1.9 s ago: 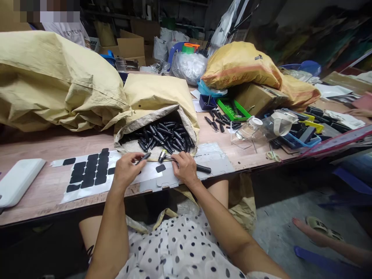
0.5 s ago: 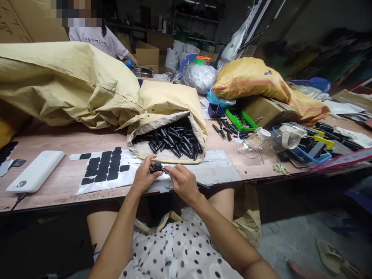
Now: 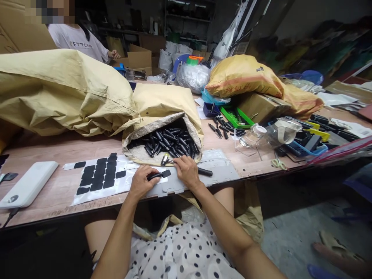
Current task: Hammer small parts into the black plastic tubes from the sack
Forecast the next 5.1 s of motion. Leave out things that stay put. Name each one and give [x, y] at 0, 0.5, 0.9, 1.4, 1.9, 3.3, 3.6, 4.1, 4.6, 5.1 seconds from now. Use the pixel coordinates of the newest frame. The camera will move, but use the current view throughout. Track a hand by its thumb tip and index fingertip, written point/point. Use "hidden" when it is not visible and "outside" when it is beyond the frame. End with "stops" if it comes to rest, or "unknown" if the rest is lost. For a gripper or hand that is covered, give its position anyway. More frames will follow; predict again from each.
small hammer with black grip: [186, 167] [185, 167] [184, 166] [184, 166] [185, 166] [185, 173] [184, 178] [182, 182] [190, 172] [190, 171]
black plastic tube: [154, 176] [165, 207] hidden hidden hidden hidden hidden hidden hidden hidden
black plastic tube: hidden hidden hidden [146, 153] [145, 154] [151, 174] [151, 175] [150, 175] [154, 174] [154, 174]
left hand: [157, 176]/[158, 174] [166, 205]/[168, 205] [166, 200]/[167, 195] [149, 148]/[144, 147] [147, 150]/[141, 149] [153, 174]/[155, 173] [153, 174]/[155, 173] [152, 173]/[155, 174] [151, 171]/[154, 173] [150, 170]/[152, 173]
right hand: [175, 163]/[171, 161] [173, 164]/[170, 162] [173, 164]/[170, 162] [173, 163]/[170, 161] [173, 163]/[170, 161] [173, 169]/[162, 163] [174, 173]/[164, 168] [171, 174]/[161, 169] [180, 165]/[173, 159] [179, 165]/[173, 158]

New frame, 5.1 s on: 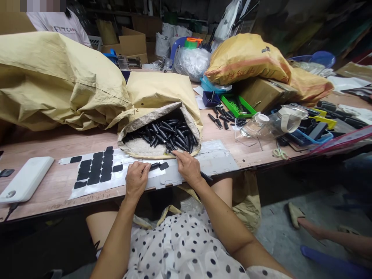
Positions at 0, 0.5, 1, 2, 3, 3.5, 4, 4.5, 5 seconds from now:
small hammer with black grip: [188, 164] [188, 164] [188, 164] [188, 168] [182, 164] [182, 161] stops
black plastic tube: [152, 167] [151, 167] [152, 167] [153, 169] [152, 170] [155, 173] [166, 203] hidden hidden
left hand: [148, 164]/[150, 166] [152, 168]/[151, 166] [152, 167]/[154, 165] [153, 169]/[155, 166] [154, 171]/[154, 168] [155, 174]/[157, 174] [164, 202]/[167, 200] [151, 174]/[153, 173] [168, 140]/[158, 134]
right hand: [177, 157]/[171, 151] [177, 158]/[171, 151] [177, 157]/[171, 151] [177, 161]/[168, 157] [169, 161]/[162, 158] [169, 159]/[165, 157] stops

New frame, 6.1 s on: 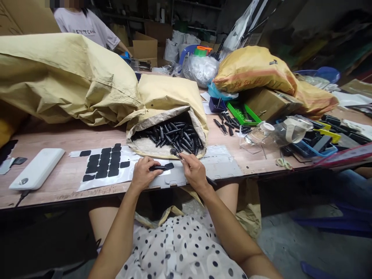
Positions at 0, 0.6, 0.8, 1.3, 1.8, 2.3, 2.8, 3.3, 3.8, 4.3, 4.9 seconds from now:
small hammer with black grip: [192, 167] [187, 175] [183, 175] [190, 162] [188, 161] [188, 162] [187, 162] [187, 162] [187, 161] [189, 169] [181, 173]
black plastic tube: [156, 168] [158, 167] [157, 167] [157, 169] [166, 195] hidden hidden hidden hidden hidden hidden
black plastic tube: hidden hidden hidden hidden hidden hidden [155, 142] [155, 137] [156, 167] stops
left hand: [159, 169]/[160, 165] [160, 169]/[161, 166] [160, 169]/[159, 168] [161, 170]/[160, 168] [165, 195]/[166, 193] [165, 201]/[168, 199] [160, 142]/[158, 140] [157, 142]/[154, 138] [157, 168]/[159, 164] [160, 169]/[162, 164] [160, 169]/[159, 167]
right hand: [182, 160]/[175, 154] [177, 169]/[167, 164] [172, 170]/[162, 164] [178, 156]/[174, 154] [177, 158]/[173, 155] [176, 159]/[173, 155] [176, 158]/[172, 156] [175, 158]/[172, 155] [177, 157]/[172, 154] [178, 163]/[170, 159] [170, 167]/[161, 163]

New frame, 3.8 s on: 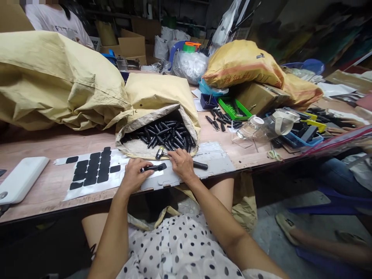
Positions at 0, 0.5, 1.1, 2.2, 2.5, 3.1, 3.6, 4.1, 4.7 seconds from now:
small hammer with black grip: [182, 160] [182, 169] [175, 172] [181, 160] stops
black plastic tube: [150, 168] [152, 168] [152, 167] [157, 195] hidden hidden hidden hidden hidden
black plastic tube: hidden hidden hidden hidden hidden hidden hidden [142, 143] [150, 165]
left hand: [151, 169]/[153, 166] [155, 170]/[156, 165] [155, 170]/[153, 169] [156, 198]/[156, 194] [152, 202]/[156, 203] [159, 163]/[158, 160] [136, 143]/[144, 138] [142, 145]/[144, 142] [150, 166]/[152, 165]
right hand: [171, 157]/[166, 154] [171, 163]/[163, 159] [164, 168]/[155, 165] [170, 157]/[165, 155] stops

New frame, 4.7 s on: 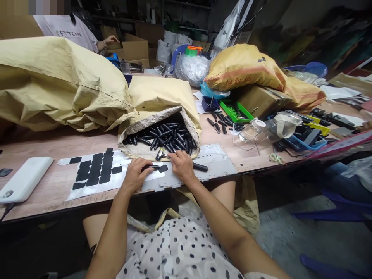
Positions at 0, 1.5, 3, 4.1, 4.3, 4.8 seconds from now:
small hammer with black grip: [182, 162] [178, 174] [182, 165] stops
black plastic tube: hidden hidden hidden [164, 134] [161, 137] [158, 169]
left hand: [152, 167]/[153, 166] [154, 168]/[155, 168] [162, 209]/[163, 200] [164, 136]/[163, 134] [160, 142]/[159, 140] [158, 171]/[159, 167]
right hand: [172, 158]/[166, 155] [168, 168]/[157, 165] [171, 162]/[167, 159] [171, 162]/[166, 160] [170, 162]/[166, 159] [173, 160]/[167, 156]

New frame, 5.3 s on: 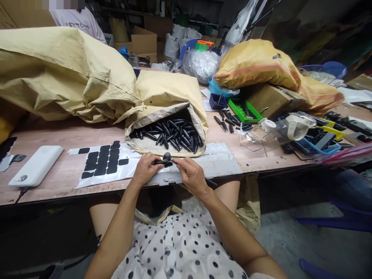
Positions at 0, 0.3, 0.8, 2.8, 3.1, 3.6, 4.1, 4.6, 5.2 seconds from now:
small hammer with black grip: [189, 171] [189, 173] [184, 170] [190, 163] [190, 163] [189, 162] [189, 162] [190, 162] [186, 171]
black plastic tube: hidden hidden hidden hidden hidden hidden [160, 143] [156, 162] [156, 163]
left hand: [161, 164]/[162, 161] [161, 164]/[162, 161] [162, 165]/[160, 163] [158, 196]/[157, 201] [162, 221]/[170, 221] [167, 191]/[173, 194] [158, 146]/[162, 143] [158, 164]/[158, 161] [159, 165]/[159, 161]
right hand: [179, 164]/[170, 159] [179, 165]/[170, 161] [173, 163]/[165, 160] [179, 157]/[174, 155] [179, 158]/[174, 155] [178, 158]/[174, 155] [178, 158]/[174, 154] [179, 156]/[174, 152] [174, 164]/[166, 160]

